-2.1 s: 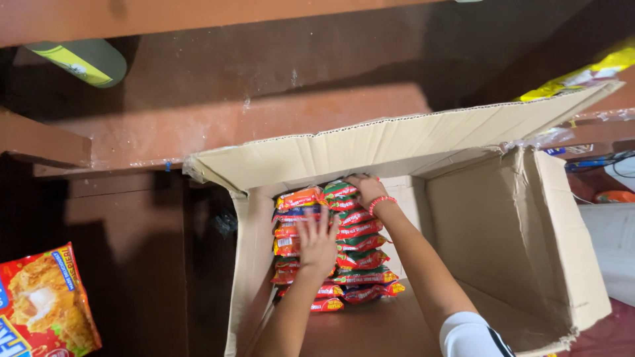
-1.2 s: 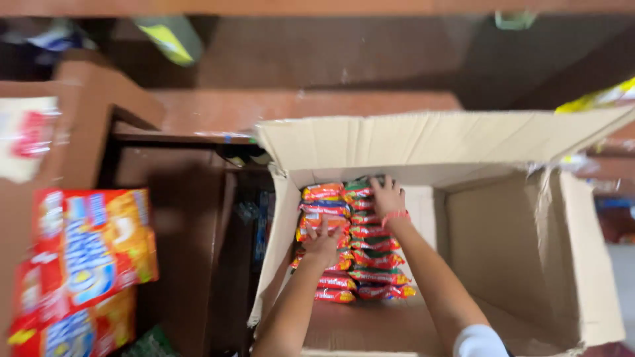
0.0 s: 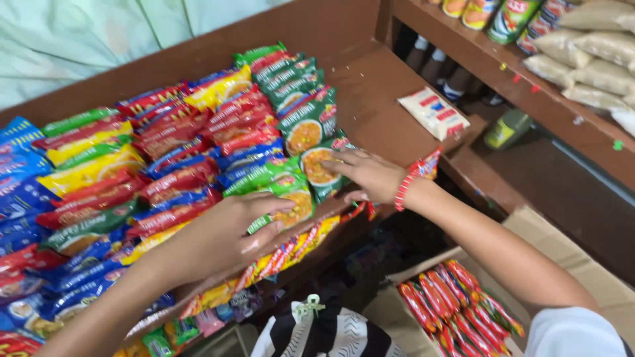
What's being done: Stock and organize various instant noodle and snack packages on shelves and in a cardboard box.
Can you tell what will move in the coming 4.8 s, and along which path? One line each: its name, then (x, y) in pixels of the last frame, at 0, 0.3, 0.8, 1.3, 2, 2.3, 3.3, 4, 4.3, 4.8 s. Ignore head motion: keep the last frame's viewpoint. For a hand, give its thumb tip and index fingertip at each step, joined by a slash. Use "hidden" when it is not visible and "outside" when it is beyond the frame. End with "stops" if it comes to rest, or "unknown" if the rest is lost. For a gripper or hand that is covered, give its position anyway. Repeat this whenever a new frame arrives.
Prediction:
dark green noodle packet: (325, 167) (325, 179) (353, 173) (408, 181) outside outside outside outside stops
dark green noodle packet: (308, 127) (308, 127) (334, 127) (367, 136) (519, 339) (492, 352) outside outside stops
left hand: (282, 231)/(293, 205) (279, 177)/(285, 165) (311, 144)/(322, 102) (356, 143)/(358, 121) (509, 334)/(532, 324) (486, 348)/(499, 336) outside outside (477, 289)/(484, 283) (292, 250)/(313, 228)
right hand: (346, 198)/(323, 164) (330, 194)/(312, 154) (348, 194)/(351, 136) (419, 182)/(421, 171) outside outside outside outside (520, 318)/(514, 297) (365, 221)/(354, 205)

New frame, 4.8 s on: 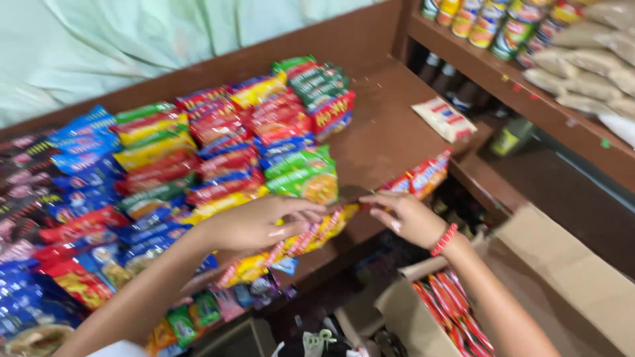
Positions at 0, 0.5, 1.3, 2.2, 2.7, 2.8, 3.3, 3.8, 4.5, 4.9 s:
red and blue Homi packet: (333, 114) (333, 114) (360, 148) (546, 339) outside outside outside outside stops
dark green noodle packet: (323, 93) (323, 93) (333, 105) (502, 257) outside outside outside outside outside outside
left hand: (307, 227)/(326, 211) (275, 192)/(286, 180) (318, 106)/(320, 93) (486, 254)/(507, 238) outside/(512, 340) outside/(510, 347) outside outside outside (467, 331)/(473, 331)
right hand: (372, 214)/(363, 200) (333, 149)/(316, 110) (382, 155)/(369, 134) (560, 333)/(558, 325) outside outside outside outside outside (520, 309)/(514, 293)

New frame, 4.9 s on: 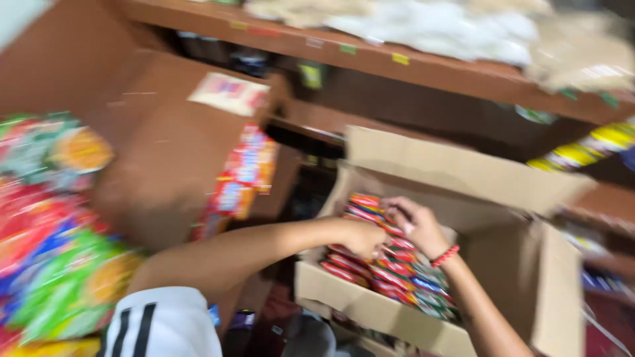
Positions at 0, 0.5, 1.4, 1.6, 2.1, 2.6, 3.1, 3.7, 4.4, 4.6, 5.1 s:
dark green noodle packet: (74, 154) (74, 154) (123, 186) (134, 188) (185, 174) (288, 198) (473, 272) (444, 274) (436, 276) (441, 278) (440, 265)
dark green noodle packet: (40, 144) (40, 144) (61, 158) (70, 158) (102, 151) (255, 167) (427, 226) (434, 241) (470, 244) (461, 256) (438, 253)
left hand: (376, 256)/(383, 250) (100, 233)/(108, 206) (45, 168)/(36, 148) (52, 163)/(48, 147) (90, 163)/(78, 135) (243, 171)/(242, 142) (413, 227)/(426, 206) (421, 246)/(426, 231) (454, 248)/(461, 237) (448, 254)/(453, 249) (428, 257)/(433, 250)
right hand: (395, 213)/(384, 203) (158, 191)/(129, 173) (127, 188)/(87, 175) (140, 194)/(104, 175) (191, 184)/(169, 163) (291, 213)/(291, 191) (476, 273)/(488, 262) (462, 272)/(456, 268) (456, 279)/(460, 272) (454, 277)/(457, 270) (436, 278)/(439, 259)

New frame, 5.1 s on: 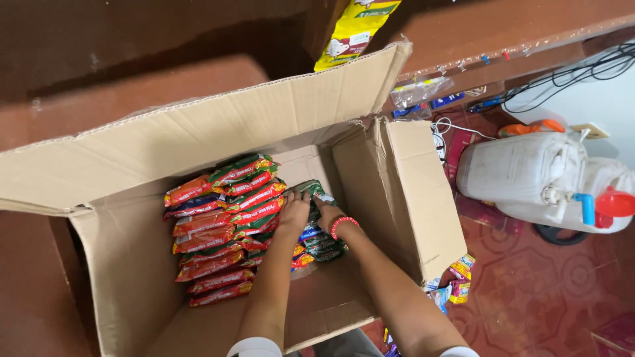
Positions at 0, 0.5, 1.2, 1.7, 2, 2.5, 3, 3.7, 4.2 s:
dark green noodle packet: (309, 193) (320, 209) stops
red noodle packet: hidden hidden hidden hidden hidden hidden outside outside (340, 252)
light green noodle packet: hidden hidden hidden hidden hidden outside outside hidden (221, 351)
left hand: (302, 204)/(304, 189) (282, 248)/(291, 238) outside unknown
right hand: (322, 220)/(315, 195) (313, 193)/(307, 185) outside unknown

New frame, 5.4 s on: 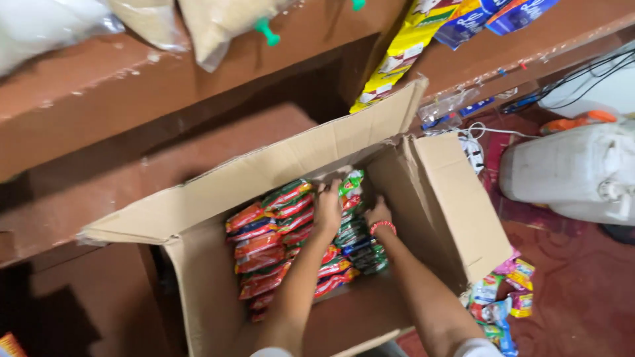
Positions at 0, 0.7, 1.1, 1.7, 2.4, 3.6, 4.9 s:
light green noodle packet: (350, 183) (344, 186) (345, 209) stops
light green noodle packet: outside outside outside outside outside outside (350, 200)
light green noodle packet: outside outside outside outside outside outside (287, 269)
left hand: (337, 198)/(339, 181) (345, 206)/(337, 187) (300, 279)/(303, 273) outside outside outside (283, 281)/(273, 269)
right hand: (369, 210)/(378, 196) (361, 202)/(362, 186) (304, 245)/(294, 237) outside outside outside (343, 216)/(334, 198)

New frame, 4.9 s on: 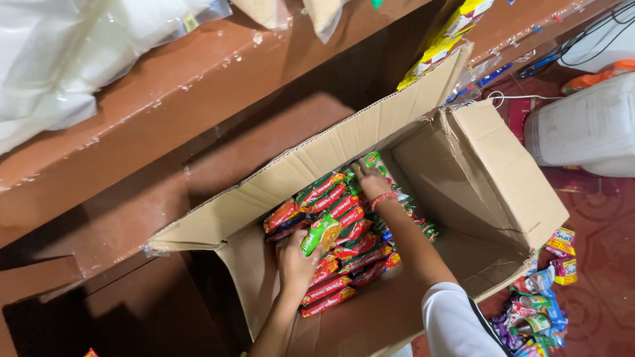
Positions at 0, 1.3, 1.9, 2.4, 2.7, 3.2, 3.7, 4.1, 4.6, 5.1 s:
light green noodle packet: (320, 235) (361, 166) (359, 166) (359, 166) (359, 166) (359, 166) (359, 166) hidden hidden hidden
left hand: (320, 245)/(308, 235) (378, 198)/(366, 170) (375, 217)/(371, 189) (389, 254)/(389, 211) (388, 272)/(394, 226) (371, 268)/(380, 230) (329, 349)/(318, 314) outside outside outside
right hand: (365, 180)/(354, 164) (419, 183)/(404, 156) (404, 208)/(408, 200) (410, 222)/(410, 199) (412, 224)/(409, 205) (417, 219)/(411, 208) (343, 323)/(323, 313) outside outside outside

